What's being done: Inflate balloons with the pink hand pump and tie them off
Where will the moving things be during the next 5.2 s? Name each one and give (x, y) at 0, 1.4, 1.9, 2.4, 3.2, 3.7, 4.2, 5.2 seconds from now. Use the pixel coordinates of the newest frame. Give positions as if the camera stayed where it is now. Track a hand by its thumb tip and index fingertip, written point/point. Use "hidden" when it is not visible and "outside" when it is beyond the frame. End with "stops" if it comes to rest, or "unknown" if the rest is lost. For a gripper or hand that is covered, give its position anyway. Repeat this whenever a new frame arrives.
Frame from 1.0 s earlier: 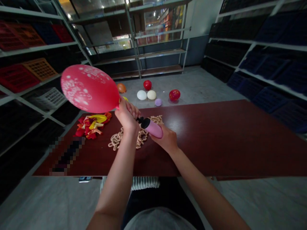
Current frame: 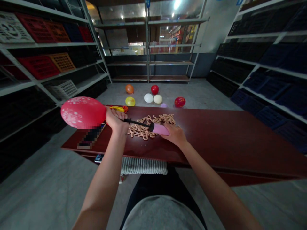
red balloon with white print: (83, 113) (123, 98) (77, 104) (102, 64) (125, 96) (80, 116) (102, 90) (103, 112)
pink hand pump: (159, 129) (163, 122) (160, 128) (168, 120) (165, 121) (156, 129) (169, 120) (161, 126)
left hand: (106, 105)/(115, 118) (141, 101)/(145, 110) (105, 99)/(111, 113) (124, 71)/(130, 87) (146, 97)/(149, 108) (109, 108)/(114, 118) (119, 84)/(130, 100) (127, 104)/(134, 116)
right hand: (161, 133)/(163, 126) (164, 129)/(167, 122) (162, 132)/(164, 127) (166, 128)/(168, 122) (167, 127)/(169, 121) (164, 132)/(164, 128) (172, 126)/(171, 120) (166, 129)/(168, 124)

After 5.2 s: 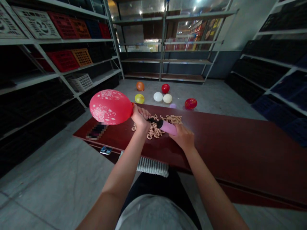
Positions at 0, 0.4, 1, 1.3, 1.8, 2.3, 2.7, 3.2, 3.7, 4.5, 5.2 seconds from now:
red balloon with white print: (111, 107) (85, 105) (131, 96) (131, 95) (104, 105) (81, 101) (121, 92) (124, 100) (97, 112) (114, 76) (119, 105)
pink hand pump: (166, 127) (163, 129) (173, 124) (173, 124) (165, 128) (165, 129) (172, 124) (169, 124) (163, 129) (176, 122) (166, 126)
left hand: (135, 102)/(140, 114) (112, 100)/(115, 112) (152, 96)/(157, 110) (153, 97)/(156, 111) (131, 105)/(133, 115) (112, 100)/(115, 112) (143, 94)/(148, 109) (147, 101)/(150, 114) (124, 110)/(125, 120) (140, 84)/(144, 101) (142, 106)/(145, 116)

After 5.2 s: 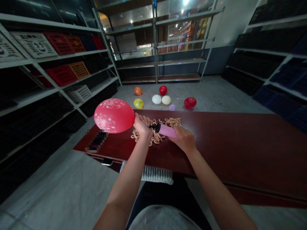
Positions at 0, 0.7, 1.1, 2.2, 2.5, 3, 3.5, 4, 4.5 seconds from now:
red balloon with white print: (114, 116) (64, 117) (101, 101) (88, 126) (66, 123) (107, 91) (123, 98) (87, 121) (53, 119)
pink hand pump: (165, 130) (166, 133) (176, 126) (164, 133) (163, 133) (176, 126) (174, 125) (167, 131) (166, 132)
left hand: (138, 113)/(142, 123) (104, 109)/(111, 123) (124, 94)/(133, 111) (118, 117)/(121, 126) (104, 113)/(109, 125) (135, 93)/(141, 107) (149, 102)/(154, 114) (124, 112)/(130, 123) (102, 109)/(108, 122)
right hand: (171, 134)/(172, 129) (173, 135)/(173, 127) (180, 129)/(182, 125) (172, 134)/(174, 130) (171, 135)/(173, 130) (177, 131)/(181, 127) (176, 130)/(181, 127) (172, 134)/(175, 129) (171, 134)/(175, 129)

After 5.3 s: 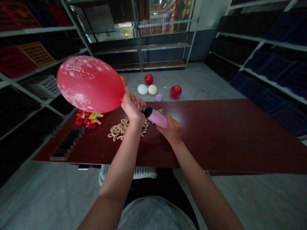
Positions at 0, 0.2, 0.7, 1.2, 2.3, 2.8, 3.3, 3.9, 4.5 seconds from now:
red balloon with white print: (91, 84) (74, 85) (9, 126) outside (62, 113) (26, 138) (83, 98) (114, 93) (63, 100)
pink hand pump: (156, 118) (152, 121) (144, 130) (149, 125) (149, 122) (144, 129) (168, 121) (167, 117) (166, 119)
left hand: (127, 87)/(134, 104) (116, 93)/(126, 110) (79, 108)/(90, 123) (55, 93)/(70, 113) (104, 101)/(115, 116) (79, 118)/(82, 130) (117, 94)/(121, 104) (146, 96)/(146, 101) (106, 91)/(105, 99)
right hand: (158, 123)/(164, 120) (156, 126)/(161, 121) (153, 130)/(156, 125) (156, 128)/(159, 121) (156, 124)/(161, 120) (157, 128)/(158, 123) (176, 124)/(175, 118) (174, 123)/(173, 118) (174, 124)/(179, 118)

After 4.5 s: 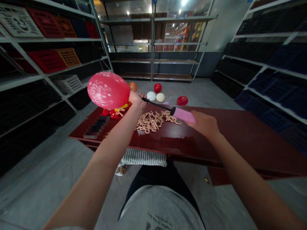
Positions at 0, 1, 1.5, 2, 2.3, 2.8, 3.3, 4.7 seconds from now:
red balloon with white print: (108, 90) (92, 83) (83, 86) (83, 87) (96, 86) (139, 82) (122, 84) hidden
pink hand pump: (181, 114) (160, 100) (175, 104) (185, 104) (173, 108) (156, 121) (167, 131) (158, 117)
left hand: (137, 88)/(136, 94) (127, 77)/(130, 88) (121, 80)/(121, 88) (118, 78)/(122, 88) (131, 81)/(138, 93) (151, 96)/(146, 98) (139, 86)/(142, 88) unknown
right hand: (187, 120)/(191, 116) (167, 108)/(174, 100) (182, 111)/(189, 104) (190, 111)/(195, 103) (177, 118)/(181, 110) (156, 123)/(152, 124) (172, 130)/(167, 134) (163, 114)/(157, 118)

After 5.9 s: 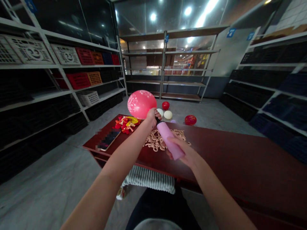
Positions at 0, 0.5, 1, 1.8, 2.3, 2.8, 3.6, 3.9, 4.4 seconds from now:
red balloon with white print: (141, 104) (131, 108) (119, 112) (122, 103) (115, 105) (126, 91) (123, 102) (116, 104) (120, 93)
pink hand pump: (167, 135) (180, 138) (191, 129) (175, 128) (183, 133) (171, 131) (174, 146) (176, 144) (172, 134)
right hand: (168, 138)/(165, 133) (189, 149)/(184, 133) (196, 134)/(200, 129) (179, 134)/(183, 130) (183, 141)/(190, 135) (169, 140)/(173, 135) (173, 154)/(174, 147) (175, 151)/(177, 144) (172, 141)/(177, 135)

